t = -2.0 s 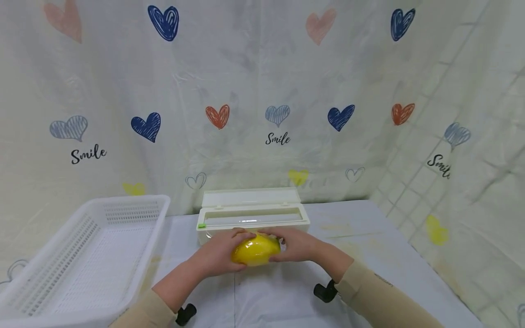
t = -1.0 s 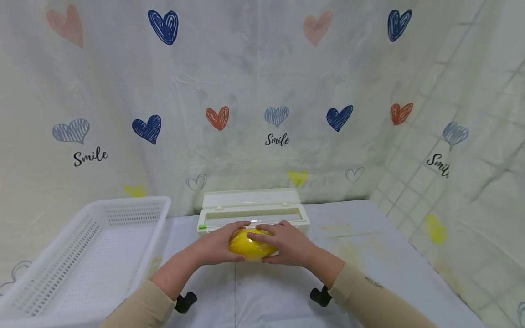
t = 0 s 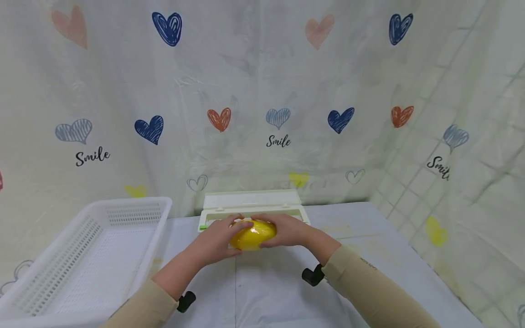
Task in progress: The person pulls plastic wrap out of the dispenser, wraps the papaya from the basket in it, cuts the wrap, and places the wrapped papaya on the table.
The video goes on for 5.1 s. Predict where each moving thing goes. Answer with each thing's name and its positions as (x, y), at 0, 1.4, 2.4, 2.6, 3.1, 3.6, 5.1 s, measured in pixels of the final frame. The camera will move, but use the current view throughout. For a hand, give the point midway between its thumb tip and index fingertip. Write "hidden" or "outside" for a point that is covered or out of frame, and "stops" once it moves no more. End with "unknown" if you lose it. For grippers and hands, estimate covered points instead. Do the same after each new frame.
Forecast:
yellow papaya: (253, 234) (253, 226) (254, 221) (254, 219) (253, 211) (253, 200) (254, 207)
clear plastic wrap sheet: (253, 232) (253, 225) (254, 220) (254, 218) (253, 211) (253, 202) (254, 208)
left hand: (253, 241) (250, 230) (251, 225) (251, 223) (251, 213) (253, 201) (252, 208)
right hand: (262, 233) (265, 227) (272, 223) (272, 221) (272, 212) (273, 201) (274, 205)

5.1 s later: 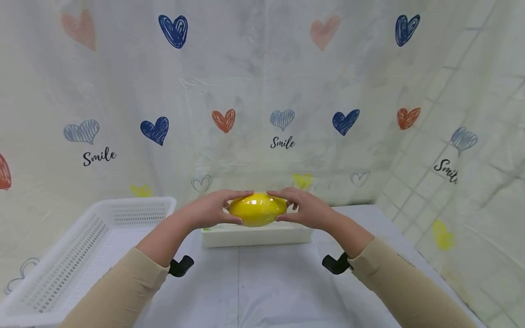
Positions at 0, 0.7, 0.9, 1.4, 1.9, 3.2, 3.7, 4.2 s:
yellow papaya: (258, 209) (257, 242) (257, 242) (257, 241) (258, 235) (259, 206) (259, 196) (259, 218)
clear plastic wrap sheet: (258, 210) (258, 240) (258, 240) (257, 240) (258, 235) (259, 207) (259, 199) (259, 218)
left hand: (256, 209) (255, 241) (256, 240) (250, 233) (252, 239) (252, 207) (252, 198) (253, 221)
right hand: (277, 207) (278, 242) (273, 246) (270, 246) (271, 238) (274, 208) (275, 199) (275, 220)

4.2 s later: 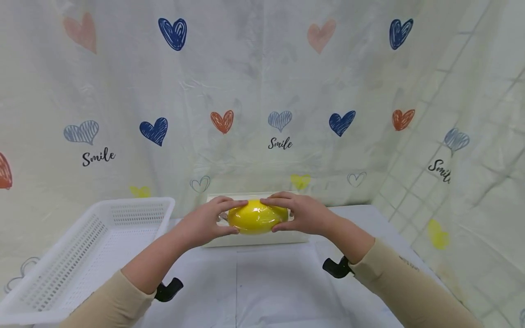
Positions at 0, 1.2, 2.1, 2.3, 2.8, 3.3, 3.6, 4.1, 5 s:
yellow papaya: (257, 217) (254, 256) stops
clear plastic wrap sheet: (257, 217) (254, 252) (254, 254) (247, 253) stops
left hand: (250, 220) (249, 258) (234, 242) (221, 234) (213, 226) stops
right hand: (273, 219) (269, 257) (270, 256) (268, 249) (241, 231) (217, 227) (213, 229) (211, 228) (218, 228)

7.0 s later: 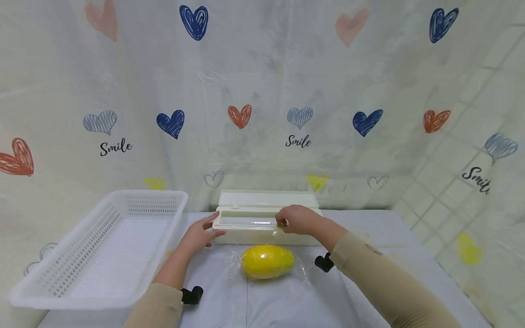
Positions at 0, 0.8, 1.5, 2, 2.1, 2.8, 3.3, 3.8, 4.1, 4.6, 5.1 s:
clear plastic wrap sheet: (267, 257) (267, 257) (267, 257) (269, 256) (269, 257) (269, 257) (269, 260) (270, 265) (270, 267) (272, 274) (272, 275)
green sliding cutter tab: (281, 224) (320, 225) hidden hidden hidden hidden hidden (322, 227) stops
left hand: (228, 222) (229, 222) (227, 223) (226, 230) (226, 232) (231, 242) (231, 246) (232, 250) (233, 259) (234, 282) (235, 289)
right hand: (290, 230) (332, 231) (319, 232) (317, 233) (317, 233) (314, 234) (320, 241) (325, 246) (328, 251) (333, 267) (328, 273)

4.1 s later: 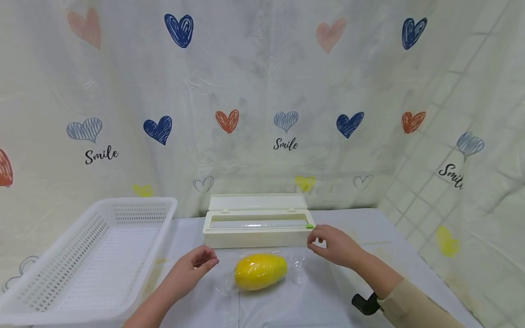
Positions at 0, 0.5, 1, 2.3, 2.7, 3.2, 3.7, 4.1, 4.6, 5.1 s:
left hand: (224, 261) (225, 284) (226, 291) (229, 266) (250, 267) (259, 270) (255, 269) (254, 264) (254, 280) (256, 277)
right hand: (316, 249) (322, 264) (317, 271) (302, 256) (279, 261) (272, 266) (272, 273) (270, 274) (269, 263) (268, 258)

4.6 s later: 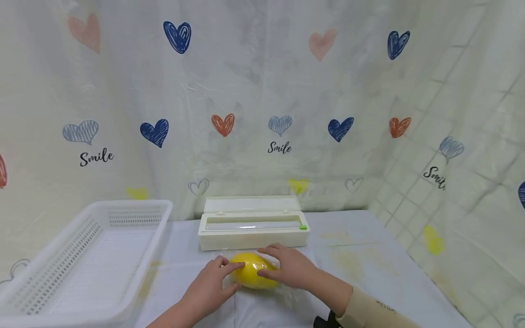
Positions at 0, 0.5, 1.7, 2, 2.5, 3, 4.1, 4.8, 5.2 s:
yellow papaya: (253, 271) (256, 273) (259, 281) (259, 275) stops
clear plastic wrap sheet: (254, 272) (258, 275) (259, 287) (258, 286) (260, 287) (260, 286) (258, 279) stops
left hand: (249, 279) (252, 276) (261, 284) (256, 314) (265, 322) (261, 311) (262, 298) (256, 282) (258, 281)
right hand: (264, 263) (263, 258) (275, 267) (283, 289) (283, 321) (283, 308) (273, 287) (271, 282) (272, 277)

